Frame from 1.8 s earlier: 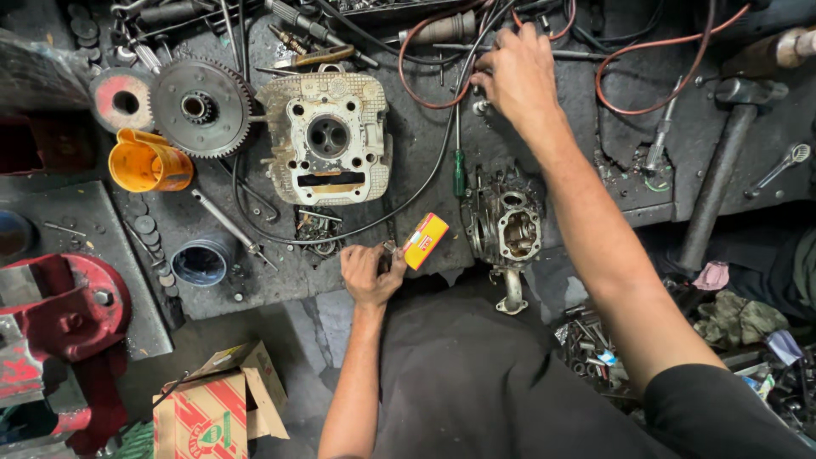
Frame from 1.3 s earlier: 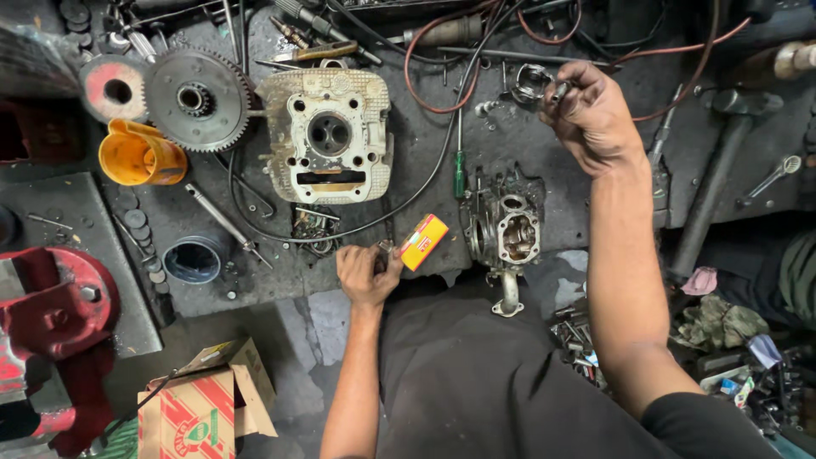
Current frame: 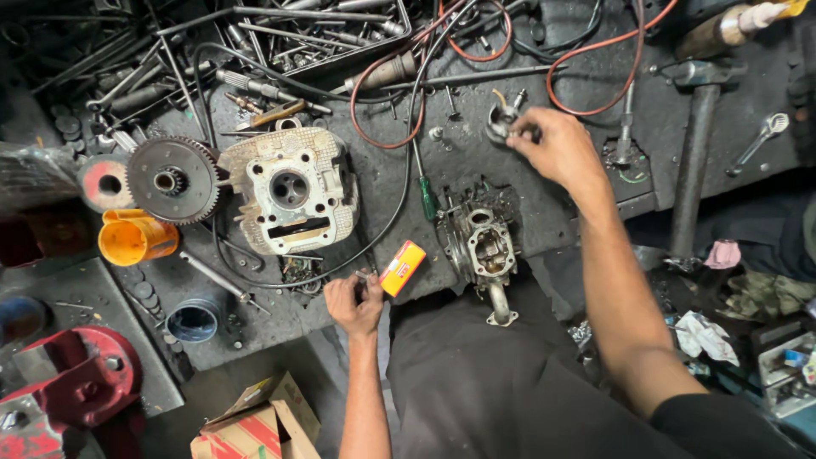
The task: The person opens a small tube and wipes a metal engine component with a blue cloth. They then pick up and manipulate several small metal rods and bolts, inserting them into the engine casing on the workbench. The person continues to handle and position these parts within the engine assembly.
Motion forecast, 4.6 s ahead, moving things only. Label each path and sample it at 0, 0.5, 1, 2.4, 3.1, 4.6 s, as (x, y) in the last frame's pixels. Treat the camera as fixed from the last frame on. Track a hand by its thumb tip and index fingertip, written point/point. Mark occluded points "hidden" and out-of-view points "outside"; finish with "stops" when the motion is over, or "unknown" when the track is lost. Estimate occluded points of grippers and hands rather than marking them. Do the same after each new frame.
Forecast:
short shiny metal rod: hidden hidden hidden (320, 283) (406, 294) (339, 310)
round metal piston: (502, 124) (478, 100) stops
left hand: (373, 261)/(362, 261) (373, 263)/(361, 265) (374, 266)/(361, 267) (331, 280)/(336, 282) (418, 274)/(412, 271) (340, 318)/(333, 303)
right hand: (506, 141)/(513, 128) (507, 133)/(517, 98) (541, 109)/(545, 88) (515, 196)/(502, 189) (492, 226)/(485, 217) (449, 253)/(442, 239)

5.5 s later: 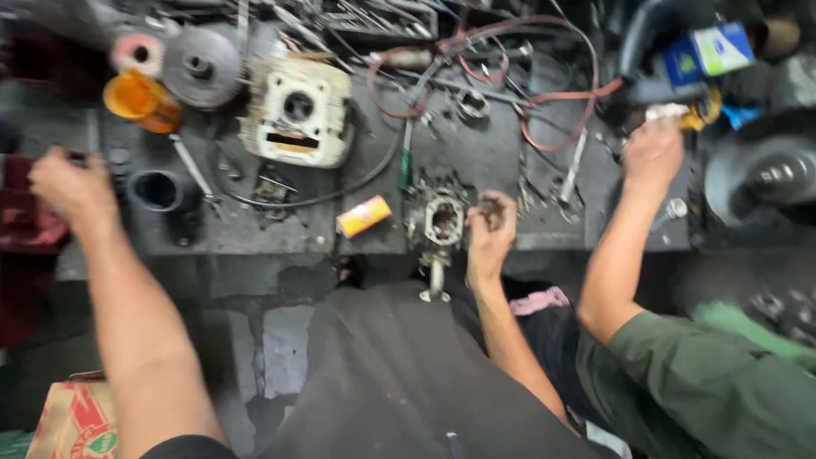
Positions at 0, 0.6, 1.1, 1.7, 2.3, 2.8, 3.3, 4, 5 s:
small metal valve guide sleeve: hidden (453, 237) (434, 245) (407, 255) (422, 247) (420, 237) (421, 237) (421, 241) hidden
left hand: (94, 144)/(75, 142) (338, 212)/(341, 206) (377, 265)/(388, 243) (407, 259)/(408, 243) (418, 254)/(417, 241) (418, 242)/(420, 229) (411, 247)/(411, 231) (417, 250)/(417, 233) (434, 188)/(434, 176)
right hand: (473, 211)/(486, 196) (458, 239)/(460, 228) (423, 288)/(423, 283) (422, 261)/(428, 255) (431, 253)/(430, 242) (431, 243)/(428, 233) (433, 244)/(435, 230) (429, 250)/(432, 236) (492, 249)/(478, 242)

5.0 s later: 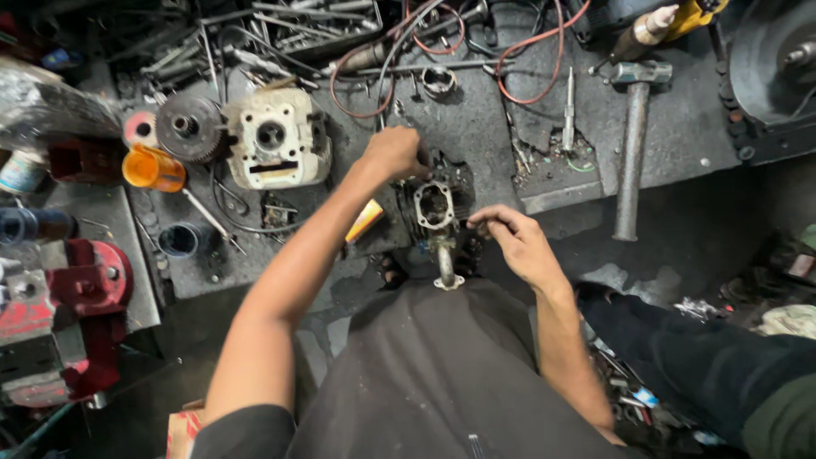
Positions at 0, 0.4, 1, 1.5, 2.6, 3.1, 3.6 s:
left hand: (425, 177)/(423, 165) (426, 181)/(428, 167) (430, 182)/(433, 170) (418, 173)/(440, 154) (415, 191)/(444, 162) stops
right hand: (491, 224)/(475, 220) (505, 233)/(493, 227) (495, 229)/(482, 223) (500, 226)/(489, 220) (482, 228)/(470, 224) (477, 226)/(466, 222) (466, 219)/(456, 216)

